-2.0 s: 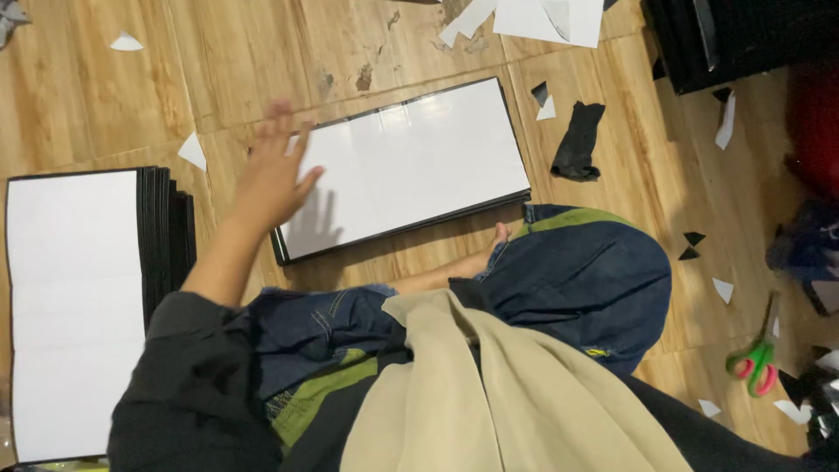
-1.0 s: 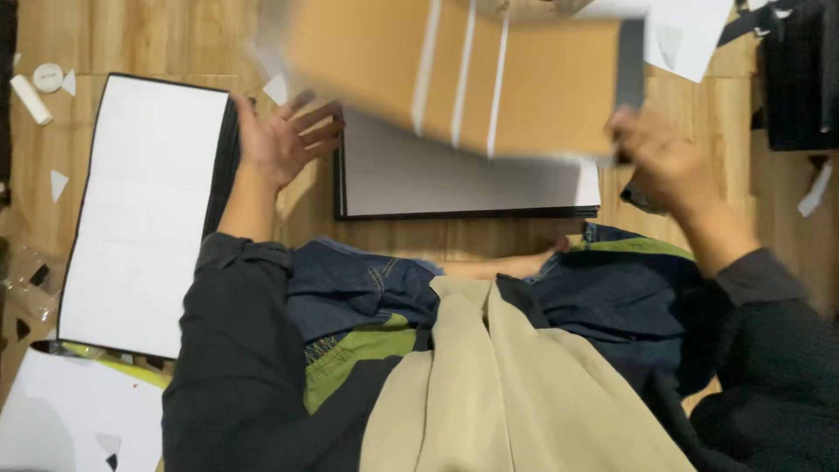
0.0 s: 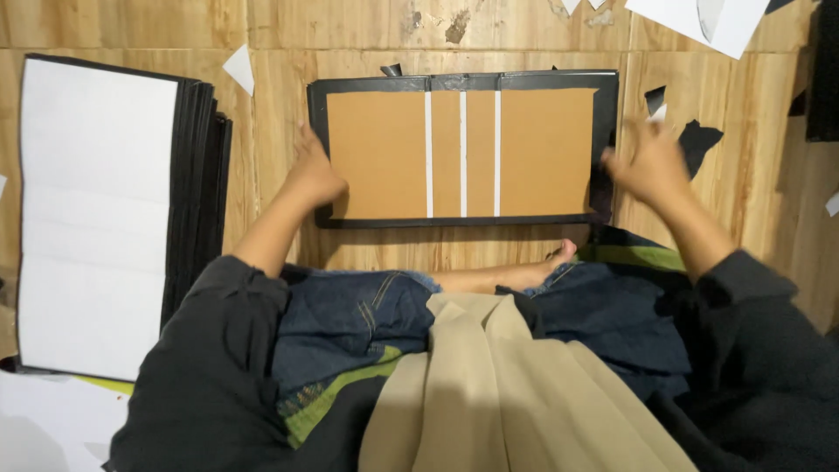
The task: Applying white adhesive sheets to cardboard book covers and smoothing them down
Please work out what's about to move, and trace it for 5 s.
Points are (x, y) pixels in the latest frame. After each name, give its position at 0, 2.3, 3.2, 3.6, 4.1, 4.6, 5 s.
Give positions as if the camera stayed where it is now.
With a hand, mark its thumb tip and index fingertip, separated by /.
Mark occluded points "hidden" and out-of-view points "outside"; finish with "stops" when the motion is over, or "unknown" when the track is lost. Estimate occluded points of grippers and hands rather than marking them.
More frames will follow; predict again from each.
white adhesive sheet: hidden (528, 97) (499, 139) (490, 141) (485, 149) (465, 156) (464, 154)
left hand: (342, 184)/(307, 129) (276, 102)/(263, 109) (318, 132)/(323, 88) stops
right hand: (604, 151)/(623, 119) (744, 56)/(757, 45) (631, 93)/(631, 87) (617, 104)/(611, 95) (613, 110)/(609, 95) (612, 119)/(607, 96) (613, 120)/(611, 93)

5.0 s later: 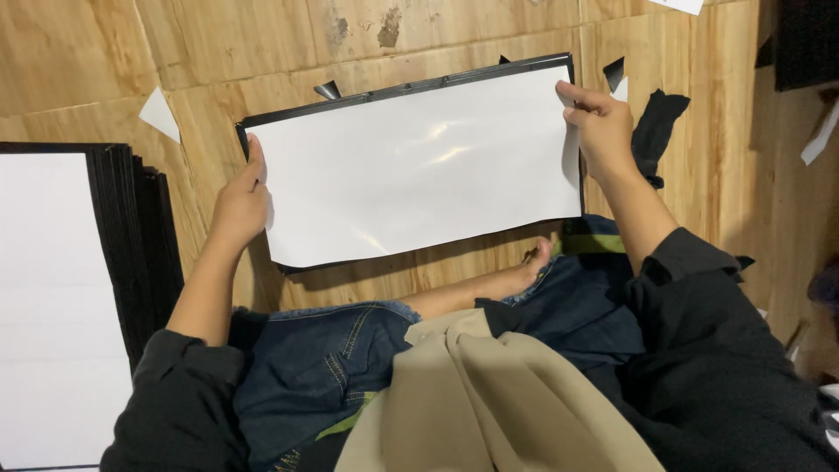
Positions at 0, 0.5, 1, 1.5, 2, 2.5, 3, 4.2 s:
black wiping cloth: (657, 132) (657, 132) (657, 132) (657, 132) (657, 132) (629, 118) (437, 147) (418, 123)
left hand: (253, 185)/(254, 135) (257, 184)/(255, 135) (306, 201)/(306, 164) (350, 246)/(348, 232) (381, 251)/(356, 214) (461, 175)/(450, 119) (331, 196)/(325, 145) (273, 178)/(233, 149)
right hand: (568, 114)/(562, 85) (570, 111)/(557, 88) (532, 182)/(536, 150) (520, 218)/(510, 205) (549, 170)/(547, 153) (636, 134)/(643, 117) (407, 180)/(414, 156) (376, 156)/(365, 116)

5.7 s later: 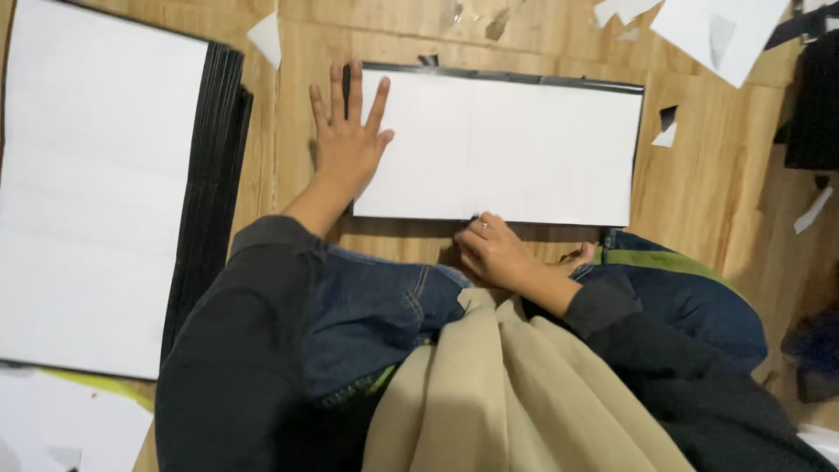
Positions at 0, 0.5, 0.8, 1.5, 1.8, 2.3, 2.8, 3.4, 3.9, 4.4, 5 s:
black wiping cloth: (475, 229) (513, 101) (502, 199) (536, 159) (529, 168) (618, 187) (475, 102) (481, 210) (487, 204) (529, 107) (480, 86)
left hand: (395, 134)/(391, 80) (451, 178)/(453, 117) (453, 176)/(455, 117) (453, 175)/(453, 116) (411, 158)/(413, 109) (377, 140)/(360, 92) (371, 134)/(357, 88) (379, 138)/(368, 91) (381, 140)/(370, 95) (367, 131)/(342, 88) (371, 137)/(367, 92)
right hand: (465, 241)/(458, 231) (491, 107)/(495, 71) (502, 229)/(488, 202) (517, 167)/(522, 128) (506, 190)/(516, 149) (619, 154)/(652, 153) (456, 127)/(457, 87) (487, 205)/(475, 198) (491, 231)/(470, 214) (510, 125)/(515, 82) (473, 101)/(472, 60)

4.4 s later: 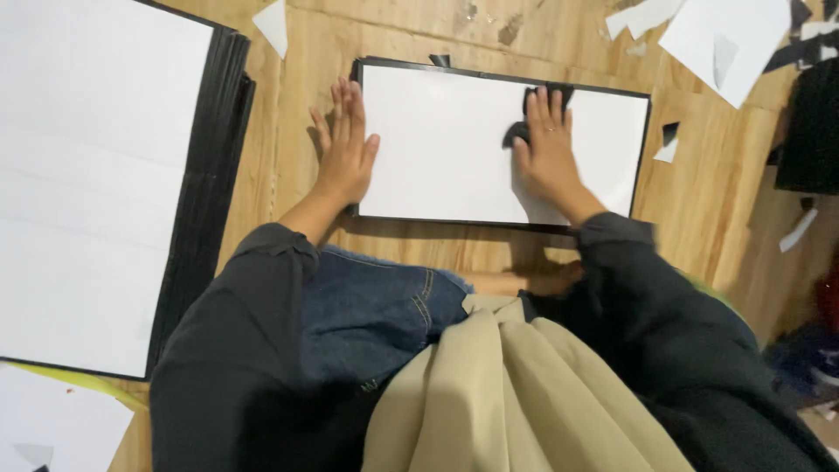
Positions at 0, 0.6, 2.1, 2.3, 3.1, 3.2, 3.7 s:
black wiping cloth: (539, 115) (493, 89) (719, 238) stops
black-edged cardboard book cover: hidden hidden hidden hidden hidden (577, 73) (513, 152)
left hand: (375, 131)/(352, 85) (380, 137)/(378, 91) (347, 121)/(327, 76) (355, 100)/(329, 62) (309, 43)/(347, 53) (261, 51)/(368, 57) (371, 149)/(344, 123)
right hand: (521, 133)/(528, 91) (486, 107)/(487, 65) unknown

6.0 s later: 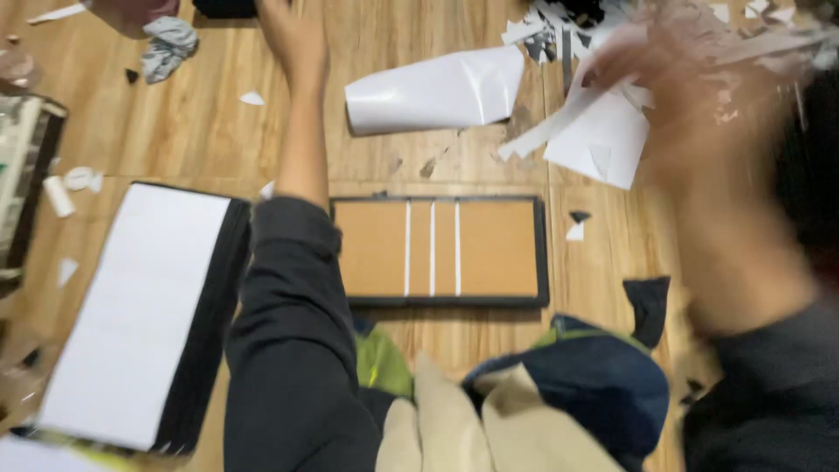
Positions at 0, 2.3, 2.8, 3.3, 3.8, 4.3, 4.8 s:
white adhesive sheet: (435, 90) (320, 240) (381, 247) (453, 255) (441, 254) (439, 243) (431, 246)
right hand: (713, 81)/(594, 79) (588, 212)/(602, 213) unknown

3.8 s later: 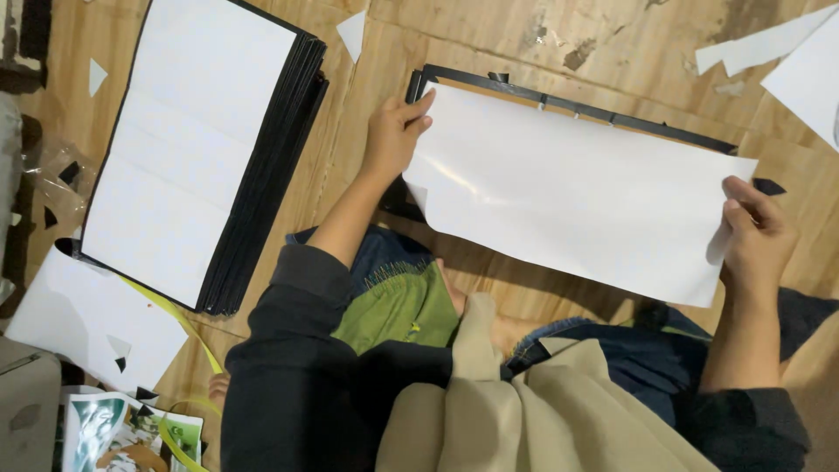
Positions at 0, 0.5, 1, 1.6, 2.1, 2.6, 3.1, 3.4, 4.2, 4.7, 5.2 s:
black wiping cloth: (806, 319) (806, 319) (806, 319) (806, 319) (806, 319) (806, 319) (806, 319) (806, 319) (806, 319) (806, 319) (684, 228)
white adhesive sheet: (570, 191) (571, 172) (561, 172) (566, 170) (561, 169) (562, 169) (567, 188) (569, 192) (569, 178) (562, 189) (562, 189)
left hand: (427, 120)/(431, 92) (430, 107)/(435, 81) (421, 106)/(424, 80) (421, 107)/(424, 81) (422, 107)/(425, 83) (421, 108)/(423, 81) (436, 134)/(435, 88) (438, 140)/(440, 90) (409, 160)/(388, 133) (427, 170)/(445, 125) (500, 161)/(495, 119)
right hand: (730, 204)/(731, 184) (721, 190)/(722, 169) (712, 195)/(719, 168) (715, 190)/(724, 163) (707, 183)/(722, 164) (720, 159)/(740, 182) (666, 249)/(702, 241) (664, 252)/(708, 239) (716, 239)/(755, 219) (755, 248)/(799, 253) (710, 208)/(736, 187)

